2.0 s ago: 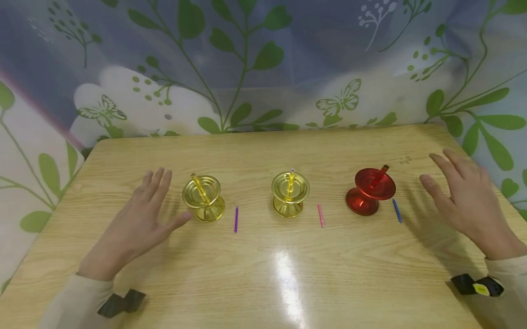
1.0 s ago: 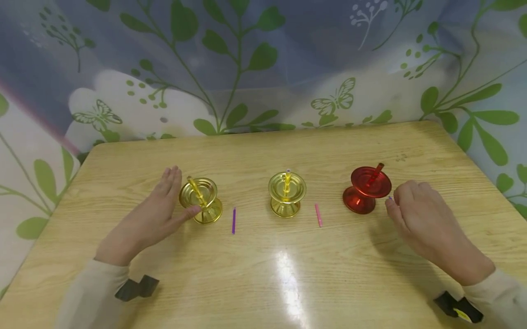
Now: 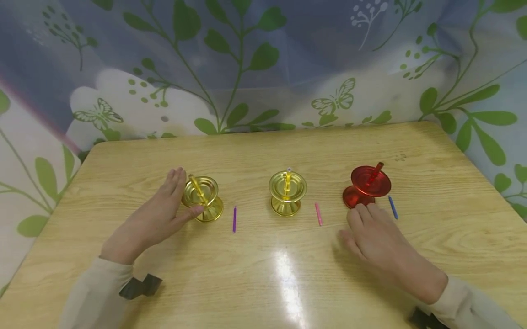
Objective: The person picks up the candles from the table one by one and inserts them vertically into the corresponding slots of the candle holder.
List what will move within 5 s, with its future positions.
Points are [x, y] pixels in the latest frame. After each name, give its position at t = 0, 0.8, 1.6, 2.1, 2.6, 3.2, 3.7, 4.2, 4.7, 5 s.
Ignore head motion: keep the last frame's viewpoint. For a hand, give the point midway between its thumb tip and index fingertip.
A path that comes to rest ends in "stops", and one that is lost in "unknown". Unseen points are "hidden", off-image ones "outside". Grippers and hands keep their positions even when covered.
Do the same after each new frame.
right hand: [346, 225] [306, 229] [267, 230] [248, 219] [240, 217] [246, 219] [242, 222] [241, 220] stops

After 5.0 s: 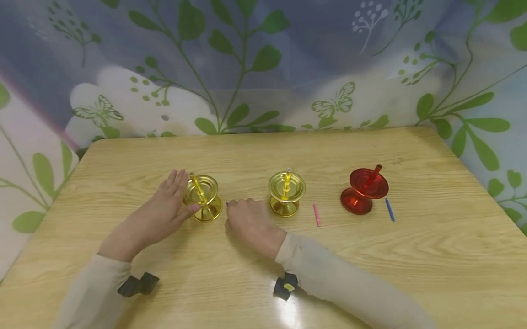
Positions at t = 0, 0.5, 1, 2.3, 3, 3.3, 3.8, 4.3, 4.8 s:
purple candle: hidden [225, 202] [227, 194] [218, 183] [202, 160] [193, 159] [187, 165] [185, 165] [189, 167]
right hand: [238, 216] [236, 213] [238, 203] [225, 187] [206, 168] [198, 166] [193, 169] stops

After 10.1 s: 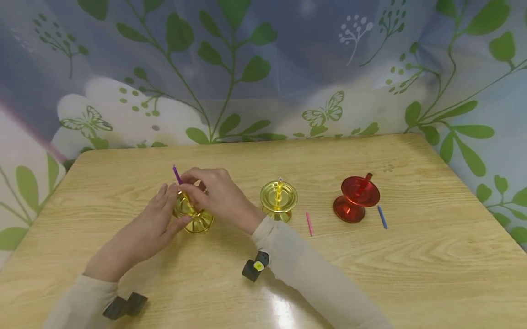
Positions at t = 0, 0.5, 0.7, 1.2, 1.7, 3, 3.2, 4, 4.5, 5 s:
left hand: [188, 198] [189, 198] [189, 199] [189, 207] [196, 216] [254, 208] [259, 203] [273, 192] stops
right hand: [184, 186] [197, 199] [207, 206] [244, 229] [284, 237] [319, 223] [318, 224] [312, 219] stops

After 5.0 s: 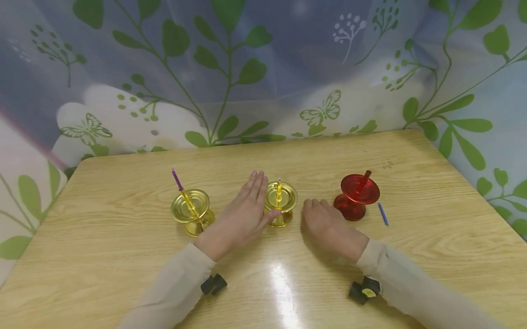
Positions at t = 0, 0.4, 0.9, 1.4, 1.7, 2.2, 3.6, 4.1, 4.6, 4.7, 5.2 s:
pink candle: hidden hidden [300, 190] [301, 178] [300, 168] [289, 159] [279, 168] stops
right hand: [311, 215] [304, 203] [301, 193] [304, 182] [300, 174] [286, 165] [280, 167] stops

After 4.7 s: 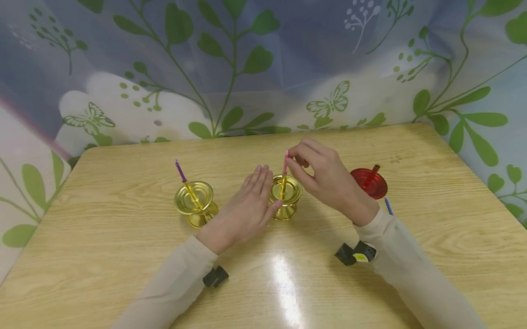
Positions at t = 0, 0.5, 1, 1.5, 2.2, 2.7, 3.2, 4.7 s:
right hand: [285, 162] [285, 163] [285, 163] [285, 164] [285, 166] [285, 166] [284, 166] [334, 183]

